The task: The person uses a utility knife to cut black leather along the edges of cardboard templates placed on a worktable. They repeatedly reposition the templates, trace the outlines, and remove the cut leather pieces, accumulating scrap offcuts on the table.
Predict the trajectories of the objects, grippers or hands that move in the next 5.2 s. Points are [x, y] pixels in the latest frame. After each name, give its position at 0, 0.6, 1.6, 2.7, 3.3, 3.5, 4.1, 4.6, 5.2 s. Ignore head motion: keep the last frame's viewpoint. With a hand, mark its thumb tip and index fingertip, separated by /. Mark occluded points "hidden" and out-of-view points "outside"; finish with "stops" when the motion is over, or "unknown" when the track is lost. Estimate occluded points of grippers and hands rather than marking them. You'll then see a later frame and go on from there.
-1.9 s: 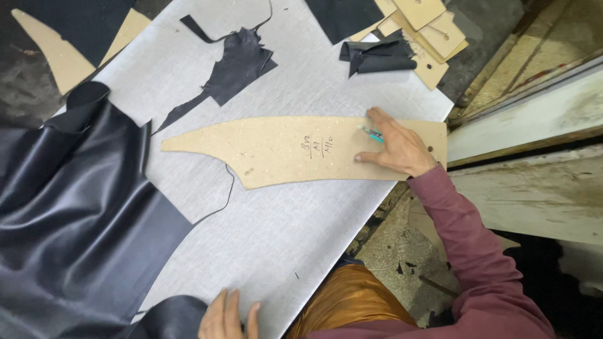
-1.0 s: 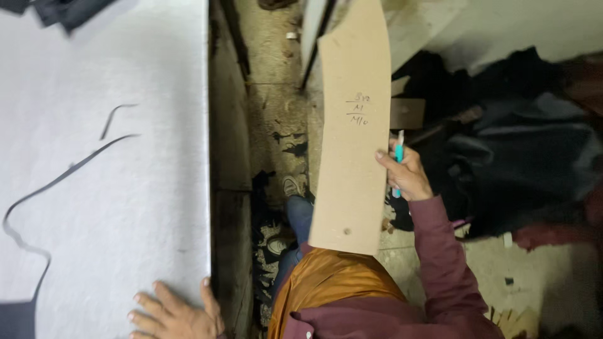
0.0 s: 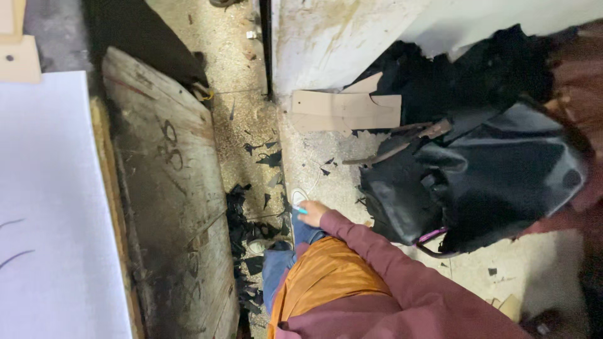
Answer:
teal utility knife: [301, 210] [262, 223] [165, 238] [131, 269] [171, 281] [129, 266] [154, 202] [172, 157] [177, 73]
large black leather hide: hidden outside outside outside outside outside outside [54, 273] [98, 238]
left hand: [190, 304]/[147, 311] outside [123, 333]/[102, 329] outside outside outside outside [218, 338]/[184, 336] outside
right hand: [295, 218]/[297, 209] [250, 232]/[245, 219] [171, 259]/[149, 266] [135, 297]/[91, 280] [173, 305]/[161, 304] [137, 291]/[133, 291] outside [161, 176]/[145, 158] [166, 83]/[163, 60]

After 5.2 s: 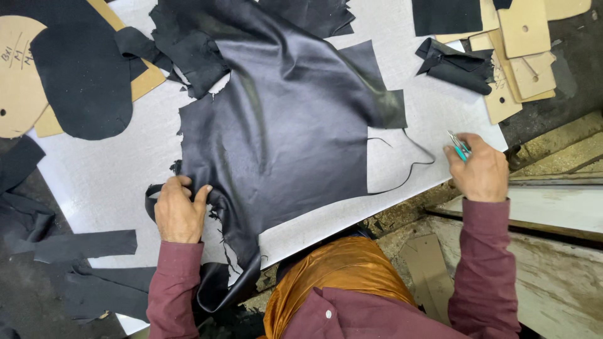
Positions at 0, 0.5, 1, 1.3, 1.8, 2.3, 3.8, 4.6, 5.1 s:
teal utility knife: [459, 149] [385, 55] [410, 54] [421, 74] [377, 141] [372, 166] [384, 135] [322, 255] [384, 165]
large black leather hide: [283, 137] [287, 133] [295, 113] [297, 120] [296, 123] [292, 121] [275, 157] [256, 143] [252, 148]
left hand: [207, 188]/[185, 180] [182, 196]/[174, 196] [357, 132]/[317, 89] [394, 102]/[361, 57] [263, 134]/[216, 111] [295, 208]/[254, 172] [163, 267]/[159, 256] unknown
right hand: [448, 146]/[460, 135] [367, 67]/[383, 62] [395, 56]/[411, 46] [407, 70]/[417, 57] [361, 147]/[375, 113] [360, 173]/[374, 137] [366, 136]/[378, 139] [309, 247]/[312, 247] [368, 163]/[389, 159]

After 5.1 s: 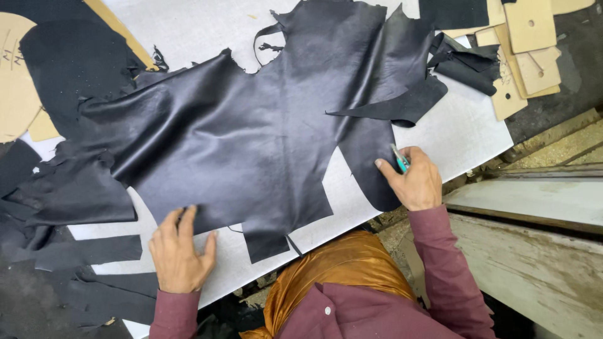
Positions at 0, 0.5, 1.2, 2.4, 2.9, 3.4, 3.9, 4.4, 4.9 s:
teal utility knife: [400, 162] [416, 173] [447, 117] [495, 172] [385, 141] [355, 134] [355, 128] [336, 145] [570, 85]
large black leather hide: [264, 146] [266, 152] [283, 153] [273, 150] [235, 161] [230, 171] [235, 166] [237, 162] [270, 152]
ragged black leather offcut with tail: [347, 1] [347, 1] [347, 1] [347, 1] [347, 1] [347, 1] [347, 1] [347, 1] [400, 21]
left hand: [210, 230]/[190, 207] [200, 234]/[201, 222] [281, 179]/[245, 145] [374, 142]/[353, 98] [329, 160]/[302, 140] [331, 162]/[311, 146] [333, 164]/[314, 149] [338, 172]/[317, 156] [374, 125]/[356, 83]
right hand: [385, 160]/[406, 156] [399, 170]/[410, 162] [437, 115]/[451, 113] [468, 156]/[467, 151] [360, 141]/[368, 130] [344, 134]/[351, 136] [347, 132]/[352, 132] [342, 143]/[334, 136] [560, 91]/[559, 80]

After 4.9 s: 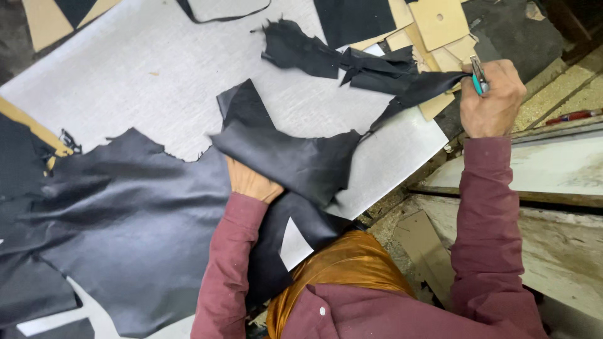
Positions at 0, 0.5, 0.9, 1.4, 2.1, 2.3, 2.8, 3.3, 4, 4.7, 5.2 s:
teal utility knife: [479, 80] [476, 115] [417, 170] [342, 161] [418, 214] [440, 185] [412, 135] [428, 193] [405, 198] [411, 145] [483, 63]
large black leather hide: [188, 221] [188, 227] [189, 217] [177, 221] [177, 205] stops
ragged black leather offcut with tail: [300, 50] [315, 65] [315, 65] [315, 65] [315, 65] [315, 65] [309, 57] [262, 198] hidden hidden hidden
curled rounded black leather piece: [380, 70] [380, 70] [380, 70] [380, 70] [380, 70] [380, 70] [380, 70] [380, 70] [380, 70] [382, 119] [435, 58]
small triangular black leather scrap: [424, 89] [440, 118] [440, 118] [440, 118] [407, 147] [403, 182] [394, 182] hidden hidden hidden hidden
left hand: [299, 158]/[268, 124] [252, 127]/[242, 129] [172, 179]/[155, 172] [312, 175]/[322, 151] [363, 165]/[367, 154] [387, 219]/[387, 218] [317, 81]/[316, 69] [242, 219]/[241, 212] [349, 245]/[338, 230] [347, 265]/[341, 255] [343, 298]/[342, 289]
right hand: [471, 87]/[467, 77] [464, 123]/[480, 105] [409, 165]/[414, 154] [347, 173]/[347, 159] [409, 214]/[418, 199] [425, 176]/[438, 160] [405, 134]/[410, 132] [410, 186]/[410, 177] [396, 187]/[392, 172] [400, 149]/[412, 136] [448, 62]/[459, 42]

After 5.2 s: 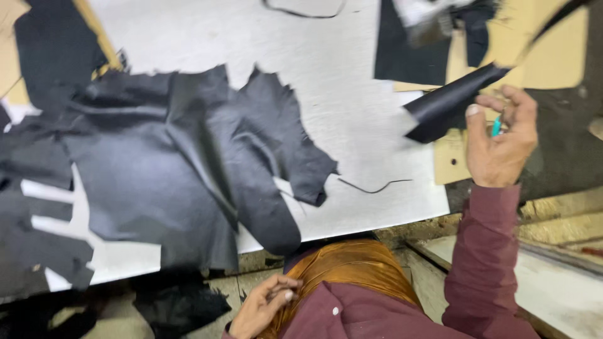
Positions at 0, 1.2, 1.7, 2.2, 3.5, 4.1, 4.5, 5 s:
teal utility knife: [497, 126] [435, 160] [364, 71] [353, 70] [413, 122] [424, 123] [433, 135] [428, 141]
large black leather hide: [179, 160] [228, 167] [225, 165] [204, 153] [193, 131] [207, 137] [210, 127] [167, 132]
curled rounded black leather piece: [452, 104] [408, 64] stops
left hand: [292, 295]/[295, 287] [155, 218]/[145, 206] [152, 121]/[127, 105] [119, 103]/[110, 95] [163, 224]/[149, 204] [157, 221]/[155, 208] [231, 147]/[199, 110] [273, 145]/[258, 104]
right hand: [465, 114]/[482, 99] [427, 158]/[444, 157] [342, 81]/[360, 71] [355, 58]/[357, 56] [393, 119]/[409, 122] [401, 121]/[411, 121] [407, 132]/[417, 136] [232, 257]/[224, 249]

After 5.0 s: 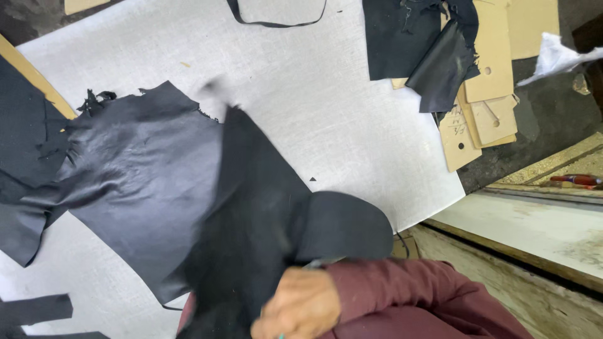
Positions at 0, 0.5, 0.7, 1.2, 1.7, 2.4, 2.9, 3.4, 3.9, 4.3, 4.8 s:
teal utility knife: [449, 139] [445, 146] [418, 149] [302, 235] [305, 232] [300, 234] [298, 234] [308, 237] [338, 170] [343, 185] [333, 186]
large black leather hide: [193, 198] [228, 178] [208, 198] [179, 216] [164, 217] [164, 217] [164, 217] [164, 217] [174, 209] [187, 182] [188, 182]
left hand: [289, 168]/[265, 129] [310, 183]/[277, 136] [359, 222]/[344, 165] [122, 165]/[59, 147] [257, 252]/[214, 214] outside unknown
right hand: [292, 311]/[280, 304] [432, 136]/[442, 135] [407, 136]/[417, 121] [287, 238]/[288, 204] [288, 236]/[290, 204] [286, 230]/[285, 206] [283, 231]/[282, 207] [294, 230]/[298, 207] [322, 161]/[334, 172] [332, 155]/[343, 173] [328, 155]/[337, 172]

